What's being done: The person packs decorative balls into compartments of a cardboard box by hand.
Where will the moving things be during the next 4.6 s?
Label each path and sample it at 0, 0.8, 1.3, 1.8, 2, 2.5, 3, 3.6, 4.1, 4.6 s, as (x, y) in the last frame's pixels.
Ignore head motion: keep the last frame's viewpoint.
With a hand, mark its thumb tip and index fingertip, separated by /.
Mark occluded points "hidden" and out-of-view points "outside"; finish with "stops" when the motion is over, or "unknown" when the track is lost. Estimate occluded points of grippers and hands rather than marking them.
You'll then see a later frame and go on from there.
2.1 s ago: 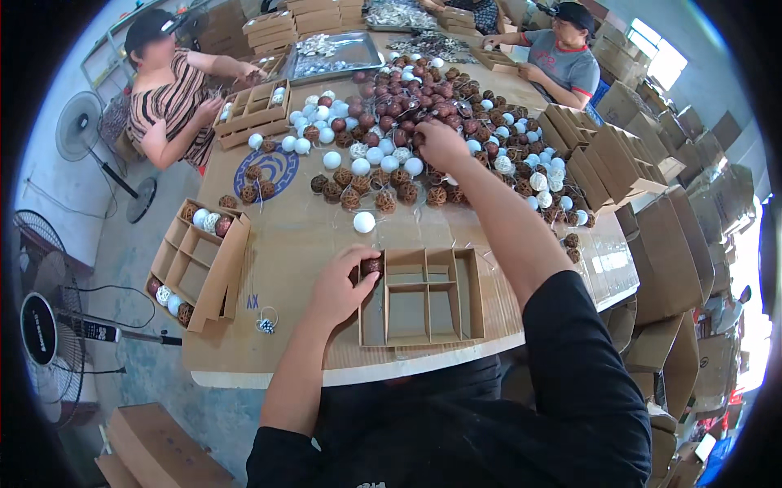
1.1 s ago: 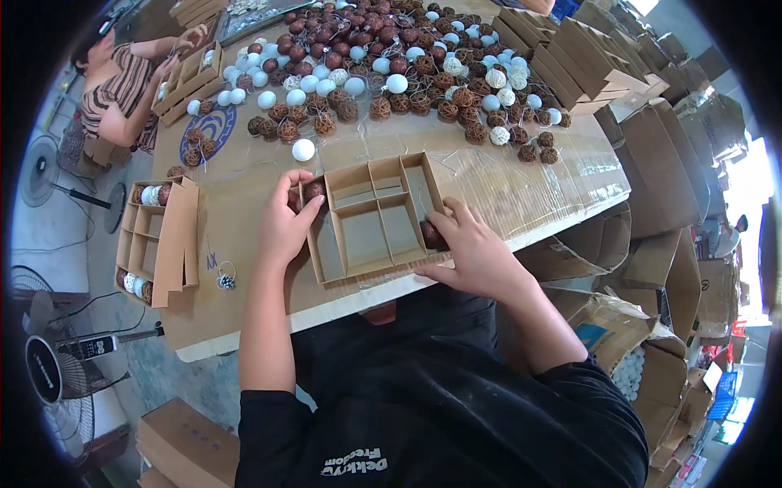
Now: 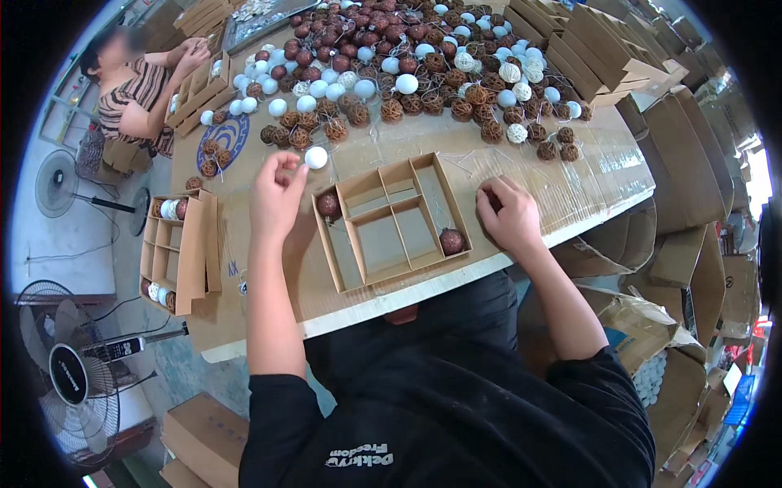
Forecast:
white wicker ball: hidden hidden (303, 95) (301, 92) (270, 82) (273, 102) (306, 188) (342, 255) (336, 237) (334, 217)
left hand: (305, 170)/(297, 162) (285, 87)/(278, 88) (294, 96)/(290, 91) (303, 87)/(288, 83) (270, 74)/(271, 74) (260, 94)/(274, 91) (292, 181)/(310, 161) (340, 239)/(333, 223) (345, 247)/(326, 231) (322, 227)/(314, 219)

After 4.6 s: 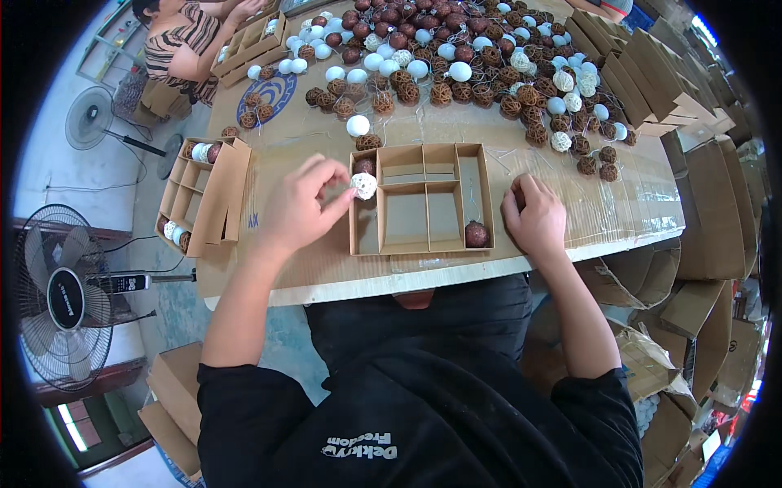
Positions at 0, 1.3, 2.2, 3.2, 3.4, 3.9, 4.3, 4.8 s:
white wicker ball: hidden hidden (477, 190) (467, 200) stops
left hand: (349, 194)/(342, 184) (361, 217)/(363, 195) (354, 215)/(360, 193) (354, 215)/(359, 196) unknown
right hand: (510, 193)/(519, 192) (410, 62)/(413, 51) (470, 205)/(485, 182) (467, 185)/(475, 189) (461, 184)/(468, 185) (470, 180)/(472, 184) stops

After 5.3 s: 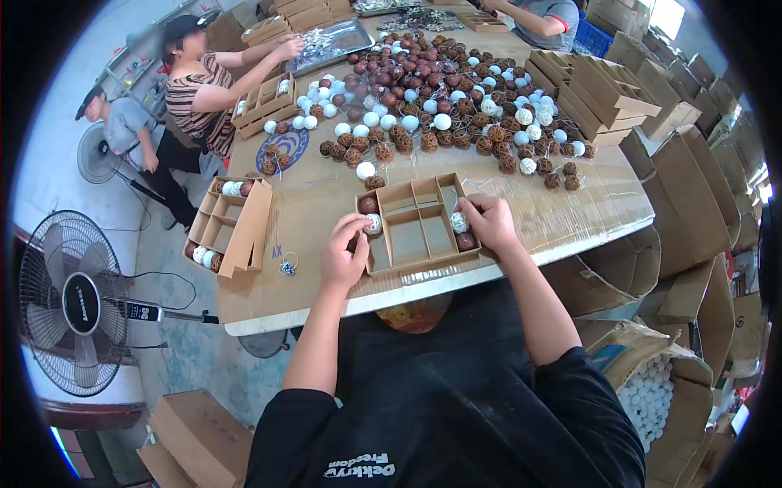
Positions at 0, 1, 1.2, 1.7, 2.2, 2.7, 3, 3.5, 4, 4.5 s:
left hand: (364, 235)/(369, 224) (357, 228)/(363, 220) (360, 231)/(366, 223) (360, 238)/(366, 229) (362, 247)/(367, 234) (343, 232)/(330, 207) (343, 181)/(329, 152) (344, 164)/(337, 142) (357, 129)/(350, 117) (368, 141)/(361, 128)

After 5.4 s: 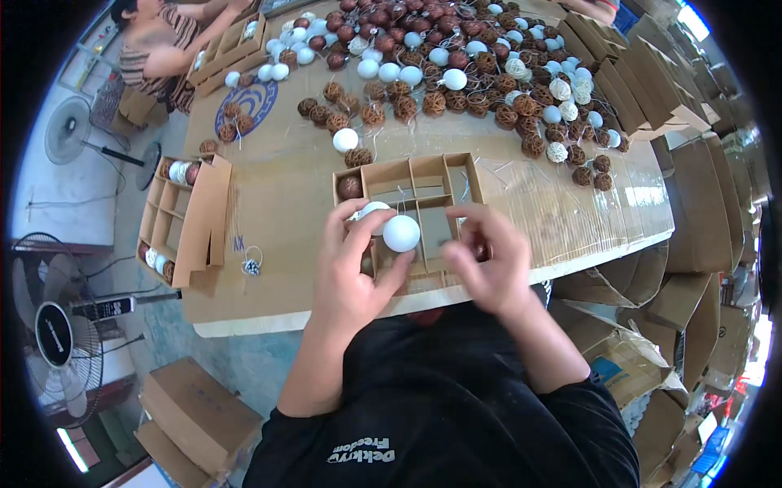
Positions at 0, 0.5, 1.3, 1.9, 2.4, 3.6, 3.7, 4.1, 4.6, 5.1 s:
smooth white ball: (373, 215) (351, 242) (355, 249) (359, 242) stops
smooth white ball: (401, 233) (493, 186) (463, 195) (466, 200) (465, 192) stops
pair of dark red glitter balls: hidden hidden hidden hidden hidden (393, 29) (388, 28) (392, 40) (336, 220) hidden
handful of brown wicker balls: (314, 111) (314, 111) (314, 111) (314, 111) (314, 111) (314, 111) (314, 111) (314, 111) (314, 111) (329, 104)
left hand: (406, 256)/(390, 214) (359, 253)/(362, 239) (360, 263)/(357, 235) (367, 260)/(360, 241) (362, 255)/(354, 250) (396, 38)/(384, 30) (388, 36)/(379, 22) (396, 31)/(395, 25) (348, 229)/(341, 190) (352, 111)/(327, 90)
right hand: (438, 250)/(451, 213) (482, 201)/(498, 168) (465, 203)/(464, 175) (464, 202)/(467, 189) (480, 187)/(483, 183) (482, 175)/(482, 176) stops

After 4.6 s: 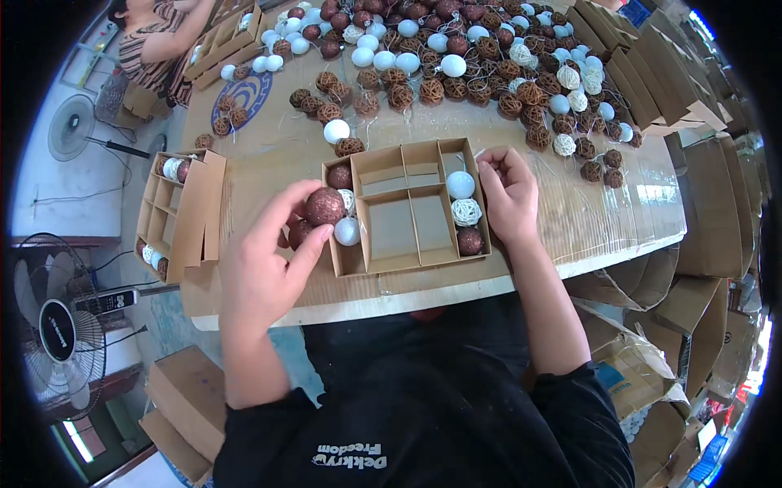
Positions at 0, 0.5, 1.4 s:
handful of brown wicker balls: (305, 102) (318, 92) (306, 155)
left hand: (328, 226)/(320, 185) (342, 98)/(317, 78) (285, 139)/(320, 121)

